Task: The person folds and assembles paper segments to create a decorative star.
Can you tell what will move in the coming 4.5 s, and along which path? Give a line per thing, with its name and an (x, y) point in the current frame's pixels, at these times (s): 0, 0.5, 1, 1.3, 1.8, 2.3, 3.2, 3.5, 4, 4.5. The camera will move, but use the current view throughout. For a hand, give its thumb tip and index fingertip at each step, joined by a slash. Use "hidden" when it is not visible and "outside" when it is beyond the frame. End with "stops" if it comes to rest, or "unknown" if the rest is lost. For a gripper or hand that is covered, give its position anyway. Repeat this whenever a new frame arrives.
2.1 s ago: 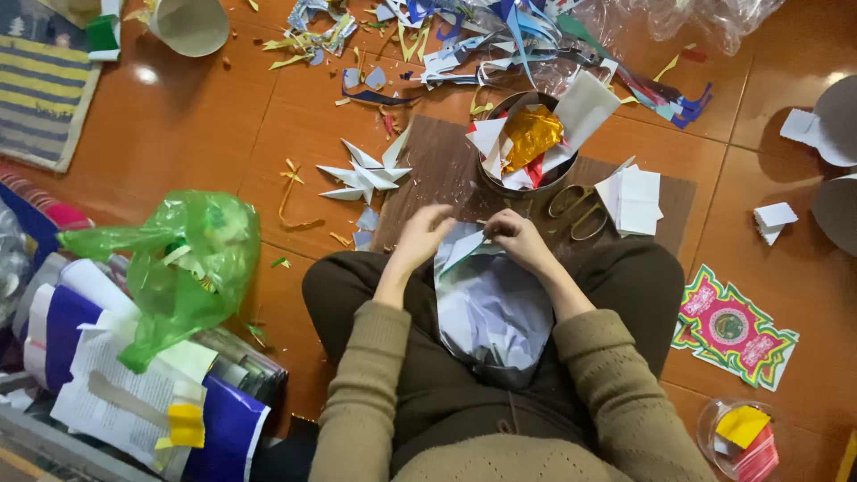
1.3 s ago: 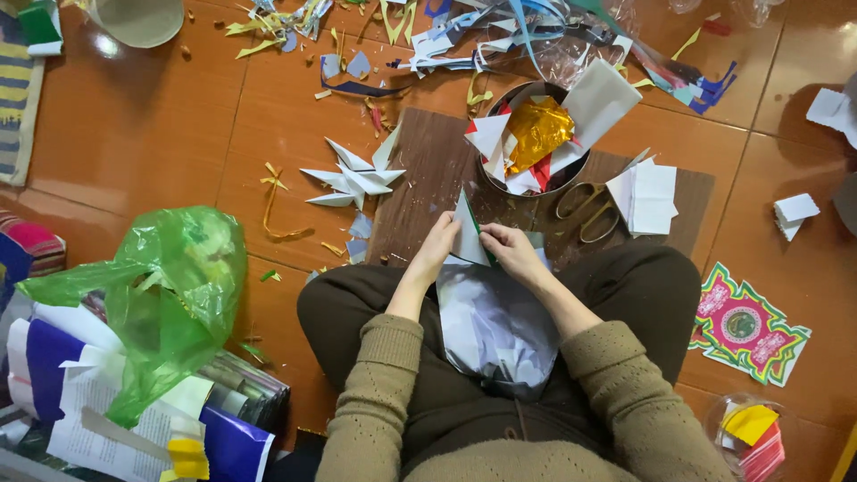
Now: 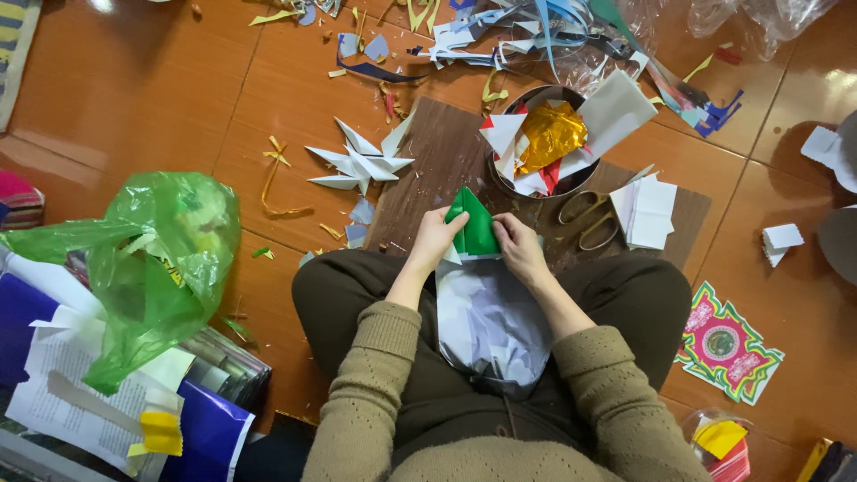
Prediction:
green and white folded paper triangle: (470, 222) (441, 200) (474, 222) (476, 223) (494, 216) (462, 243) (487, 396) (480, 387) stops
left hand: (476, 215)/(475, 216) (424, 193)/(429, 202) (476, 217)/(473, 222) (475, 211)/(477, 217) (439, 212)/(419, 183) (452, 245)/(452, 249) (478, 396)/(491, 380) (479, 382)/(485, 368) (475, 382)/(476, 369) (474, 374)/(472, 373)
right hand: (495, 221)/(489, 219) (505, 222)/(501, 220) (482, 234)/(496, 198) (487, 228)/(488, 210) (504, 220)/(505, 210) outside (495, 408)/(513, 405) (492, 403)/(507, 406) (499, 388)/(506, 383) (508, 385)/(508, 388)

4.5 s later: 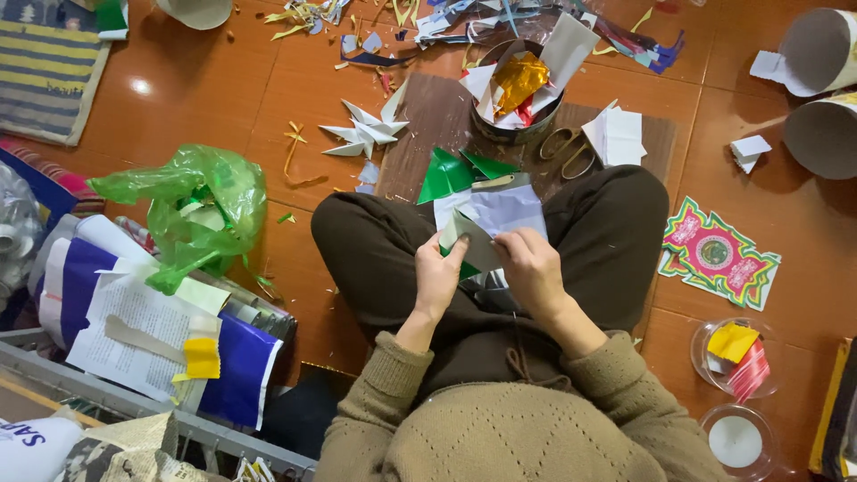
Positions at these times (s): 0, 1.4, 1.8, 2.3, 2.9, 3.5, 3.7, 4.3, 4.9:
green and white folded paper triangle: (470, 242) (466, 238) (474, 243) (461, 240) (475, 270) (493, 275) (499, 246) (480, 245) (474, 250)
small green paper triangle: hidden hidden (492, 226) (510, 225) (509, 204) stops
left hand: (467, 238)/(466, 241) (461, 236)/(461, 238) (466, 237)/(474, 243) (449, 233)/(450, 231) (468, 239)/(480, 245) (482, 265)/(484, 265) (484, 263)/(474, 235) (483, 236)/(477, 236) (479, 245)/(472, 238)
right hand: (497, 239)/(496, 239) (485, 243)/(488, 230) (482, 252)/(483, 245) (508, 236)/(508, 224) (489, 256)/(488, 242) (488, 249)/(488, 243) (526, 213)/(529, 220) (517, 218)/(521, 223) (517, 235)/(515, 217)

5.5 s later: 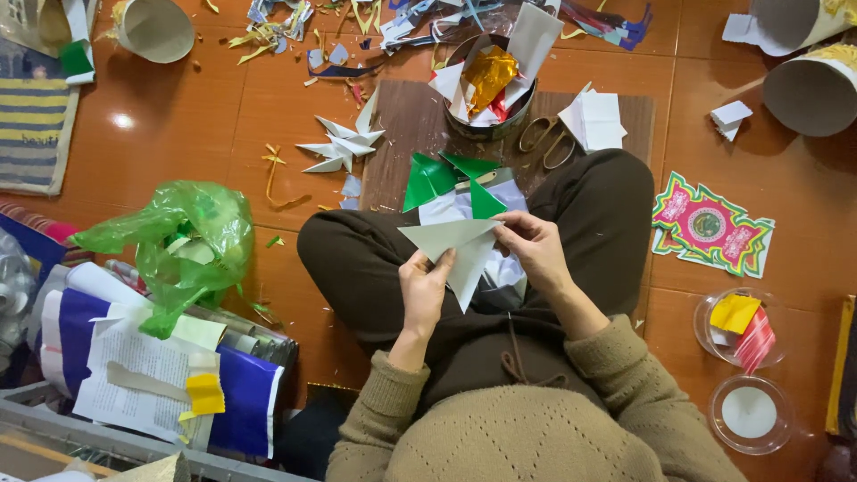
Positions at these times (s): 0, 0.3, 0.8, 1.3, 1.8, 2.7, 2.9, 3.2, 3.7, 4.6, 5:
green and white folded paper triangle: (457, 253) (457, 251) (457, 253) (455, 280) (461, 295) (468, 291) (469, 287) (470, 286) (486, 257) (466, 286) (482, 246)
left hand: (454, 252)/(451, 249) (452, 254)/(448, 245) (452, 253)/(450, 248) (451, 266)/(453, 257) (443, 305)/(455, 287) (478, 256)/(480, 254) (477, 254)/(481, 254) (477, 251)/(482, 250) (463, 254)/(464, 262) (460, 307)/(477, 287) (489, 255)/(495, 260)
right hand: (492, 230)/(491, 218) (492, 229)/(491, 219) (490, 228)/(490, 223) (495, 255)/(491, 249) (498, 259)/(489, 259) (477, 249)/(474, 243) (478, 237)/(482, 243) (473, 246)/(475, 242) (501, 216)/(512, 226) (503, 255)/(490, 256) (494, 237)/(484, 216)

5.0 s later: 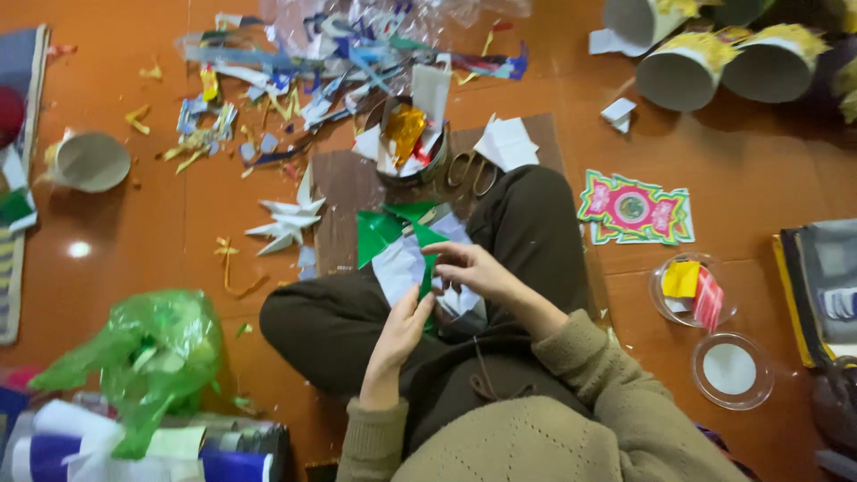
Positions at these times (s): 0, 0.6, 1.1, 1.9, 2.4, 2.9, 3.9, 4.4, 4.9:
green and white folded paper triangle: (427, 284) (438, 295) (439, 286) (433, 304) (446, 288) (427, 274) (355, 219) (361, 219) (365, 219)
left hand: (434, 290)/(442, 293) (443, 293)/(450, 303) (436, 285)/(447, 304) (432, 290)/(429, 283) (438, 299)/(434, 299) (404, 285)/(407, 275) (345, 217)/(346, 208) (354, 219)/(354, 215) (350, 228)/(341, 223)
right hand: (437, 272)/(423, 255) (435, 273)/(431, 268) (433, 268)/(434, 268) (423, 276)/(431, 280) (435, 253)/(445, 262) (422, 238)/(434, 249) (365, 227)/(361, 207) (369, 227)/(357, 207) (372, 217)/(372, 205)

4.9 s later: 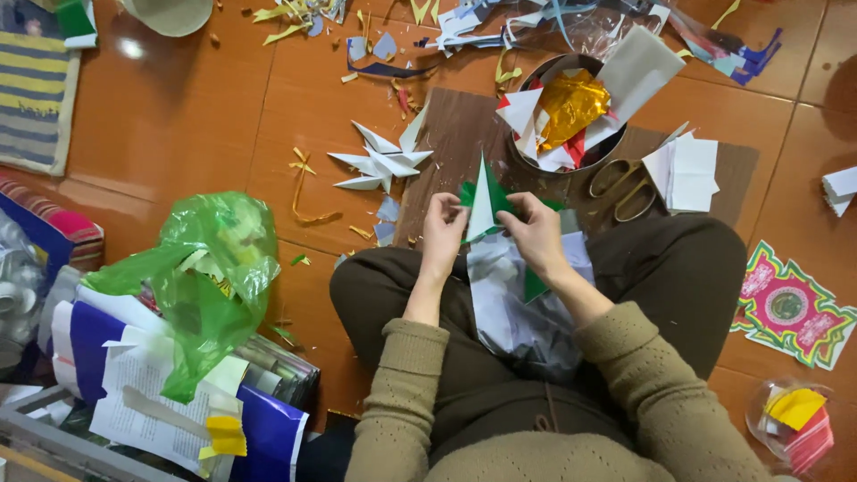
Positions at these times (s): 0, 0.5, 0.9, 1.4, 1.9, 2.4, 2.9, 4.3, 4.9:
green and white folded paper triangle: (483, 202) (457, 190) (409, 173) stops
green folded paper segment: hidden (492, 183) (436, 134) stops
small green paper triangle: (534, 284) (534, 284) (534, 284) (528, 260) (505, 259) (504, 262) (522, 244) (501, 263) (503, 261)
left hand: (467, 213)/(459, 202) (451, 210)/(449, 210) (420, 184)/(386, 175) (509, 238)/(518, 227) (510, 230)/(517, 225) (510, 236)/(514, 233) (499, 228)/(504, 223) (516, 253)/(531, 257) (520, 255)/(527, 252)
right hand: (501, 214)/(506, 199) (493, 204)/(493, 198) (482, 174)/(485, 149) (533, 230)/(536, 228) (517, 225)/(525, 214) (551, 206)/(553, 205) (549, 220)/(553, 217) (546, 233)/(539, 212) (515, 227)/(514, 228)

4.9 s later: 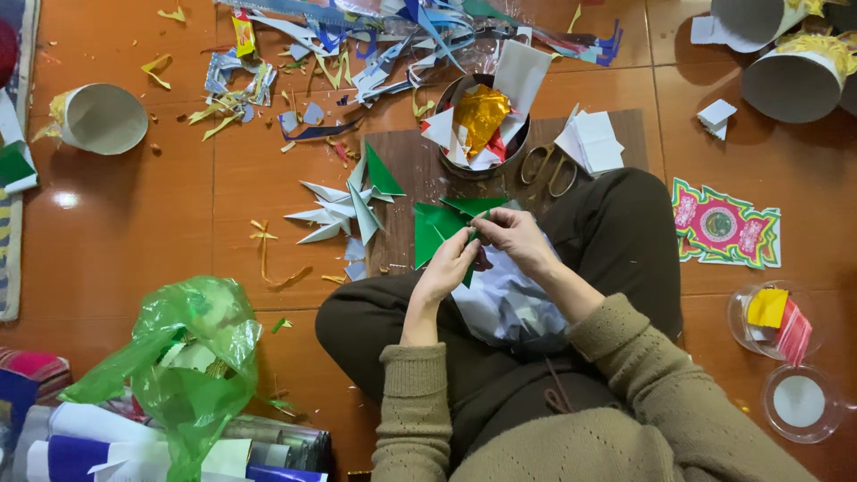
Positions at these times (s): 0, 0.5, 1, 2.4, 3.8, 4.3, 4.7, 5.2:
small green paper triangle: (470, 257) (471, 254) (471, 258) (473, 252) (346, 207) stops
large green folded paper: (433, 229) (433, 229) (433, 229) (433, 229) (433, 229) (433, 229) (482, 236) (481, 218)
left hand: (483, 247)/(489, 244) (482, 237)/(490, 253) (478, 235)/(494, 248) (481, 237)/(484, 230) (421, 240)/(408, 230) (413, 219)/(422, 208) (475, 248)/(481, 230) (472, 229)/(471, 214)
right hand: (469, 222)/(469, 224) (476, 214)/(475, 217) (477, 219)/(475, 216) (474, 225)/(486, 231) (508, 201)/(510, 207) (484, 225)/(484, 229) (494, 236)/(489, 213) (494, 239)/(491, 214)

